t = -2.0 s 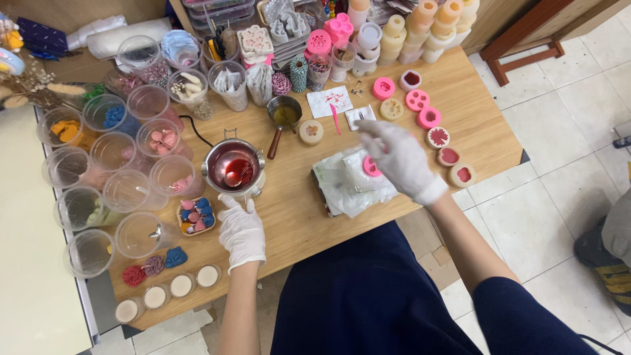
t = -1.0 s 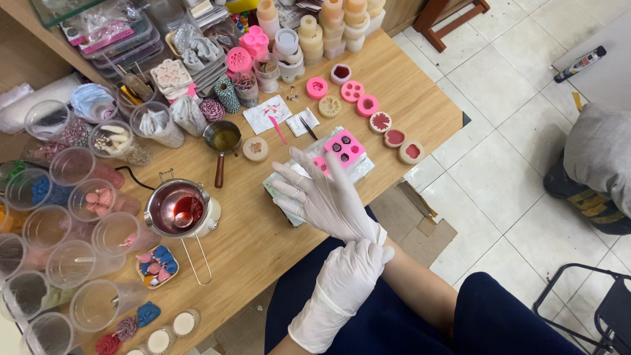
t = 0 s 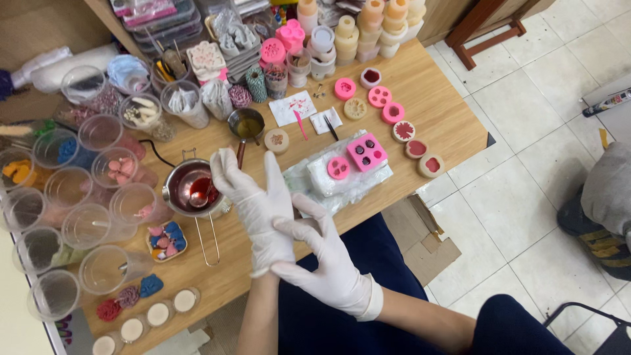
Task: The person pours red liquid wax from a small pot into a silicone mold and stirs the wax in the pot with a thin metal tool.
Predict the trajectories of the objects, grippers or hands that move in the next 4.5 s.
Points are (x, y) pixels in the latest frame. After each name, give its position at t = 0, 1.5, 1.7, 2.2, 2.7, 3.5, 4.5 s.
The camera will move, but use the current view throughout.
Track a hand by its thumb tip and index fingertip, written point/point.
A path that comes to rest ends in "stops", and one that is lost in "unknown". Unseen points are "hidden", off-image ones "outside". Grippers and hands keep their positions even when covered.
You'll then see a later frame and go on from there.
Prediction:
small round pink three-cavity silicone mold: (338, 168) (334, 167) (334, 168) (365, 137) (403, 172) stops
left hand: (272, 160)/(226, 149) (265, 177)/(243, 160) (267, 178)/(244, 160) (270, 181)/(249, 162) (277, 182)/(256, 164) (280, 186)/(257, 168) (297, 206)/(280, 182)
right hand: (270, 272)/(276, 222) (339, 174)/(325, 161) (339, 177)/(324, 162) (371, 152)/(355, 128) (405, 183)/(397, 166) (411, 185)/(397, 169) (367, 141)/(369, 121)

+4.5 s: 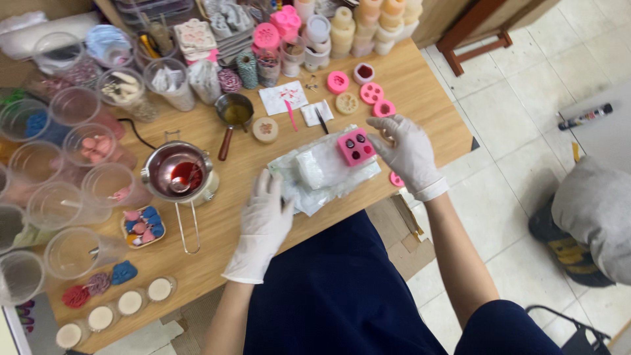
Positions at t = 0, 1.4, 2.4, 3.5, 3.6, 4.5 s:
small metal spoon with thin wire handle: (181, 181) (186, 173) (184, 174) (178, 171) (181, 172) (182, 167)
left hand: (293, 201)/(277, 175) (185, 205)/(208, 203) (189, 204)/(213, 204) (192, 201)/(215, 202) stops
right hand: (368, 141)/(371, 122) (186, 148)/(193, 129) (195, 170)/(184, 166) (187, 161)/(195, 159) (189, 161)/(194, 159) (188, 158)/(191, 156)

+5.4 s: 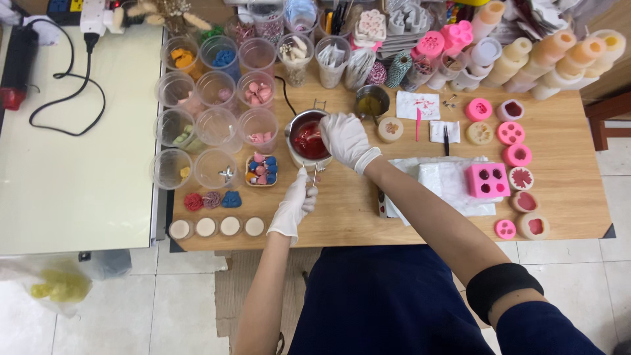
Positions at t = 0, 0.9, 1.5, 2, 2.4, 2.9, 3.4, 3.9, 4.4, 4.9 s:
left hand: (304, 169)/(318, 181) (303, 172)/(317, 184) (305, 170)/(317, 186) (303, 170)/(315, 189) (304, 169)/(318, 188) (309, 173)/(304, 181) (319, 175)/(296, 164) stops

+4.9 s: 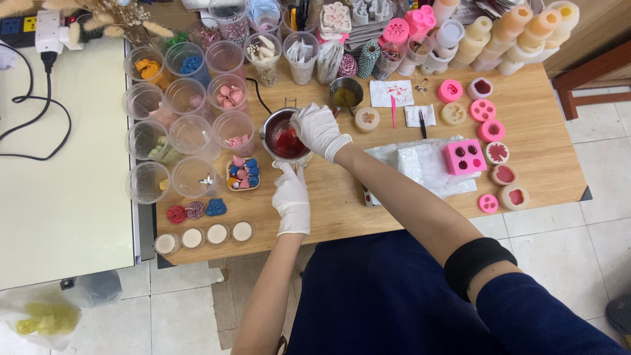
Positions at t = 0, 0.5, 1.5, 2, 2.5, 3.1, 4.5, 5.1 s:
small metal spoon with thin wire handle: (293, 133) (291, 134) (290, 142) (287, 142) (286, 140) (296, 132) (295, 109) (302, 126)
left hand: (300, 166)/(272, 163) (301, 164)/(273, 163) (299, 164)/(272, 164) (299, 165)/(271, 165) (298, 164)/(272, 164) (299, 165)/(273, 163) (279, 160)/(306, 174) (280, 156)/(298, 181)
right hand: (297, 128)/(304, 123) (298, 128)/(305, 121) (295, 122)/(304, 126) (291, 128)/(293, 135) (290, 123)/(297, 123) (295, 126)/(302, 130) (303, 120)/(299, 113) (309, 121)/(307, 116)

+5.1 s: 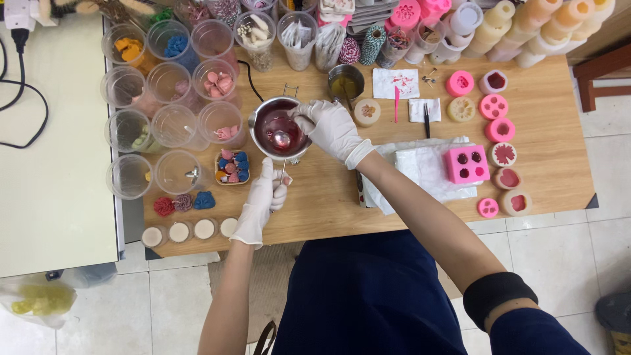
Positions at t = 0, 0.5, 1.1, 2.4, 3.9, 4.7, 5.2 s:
steel melting pot with wire handle: (280, 128) (251, 127) (244, 142) (458, 172) (465, 157) (457, 158) (443, 157)
small metal spoon with thin wire handle: (283, 136) (264, 157) (264, 157) (557, 187) (550, 181) (555, 184) (565, 189)
left hand: (265, 158)/(285, 184) (230, 168)/(256, 200) (220, 186)/(247, 220) (423, 200)/(410, 233) (439, 184)/(426, 218) (432, 183)/(420, 217) (420, 183)/(409, 214)
right hand: (296, 122)/(295, 116) (326, 111)/(322, 110) (287, 166)/(295, 168) (498, 188)/(503, 173) (523, 162)/(508, 162) (530, 164)/(512, 165) (547, 173)/(530, 177)

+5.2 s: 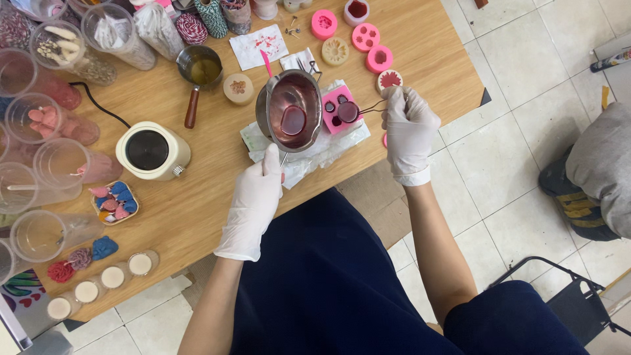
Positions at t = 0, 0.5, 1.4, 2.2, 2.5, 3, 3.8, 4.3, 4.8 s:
steel melting pot with wire handle: (291, 110) (288, 113) (289, 115) (290, 114) (297, 113) (318, 118) (324, 111) (300, 110) (285, 114)
small metal spoon with thin wire handle: (350, 112) (361, 106) (360, 106) (360, 103) (358, 102) (324, 113) (344, 111) (360, 105) (359, 105)
left hand: (274, 147)/(285, 182) (271, 148)/(283, 184) (273, 150)/(283, 189) (275, 150)/(285, 188) (280, 150)/(288, 186) (300, 154)/(303, 185) (305, 146)/(310, 179) (283, 145)/(292, 179) (269, 149)/(280, 188)
right hand: (394, 92)/(383, 101) (406, 86)/(393, 92) (395, 91)/(390, 95) (374, 112)/(376, 114) (405, 87)/(395, 91) (345, 114)/(342, 110) (391, 86)/(380, 95) (406, 81)/(393, 90) (400, 86)/(392, 93)

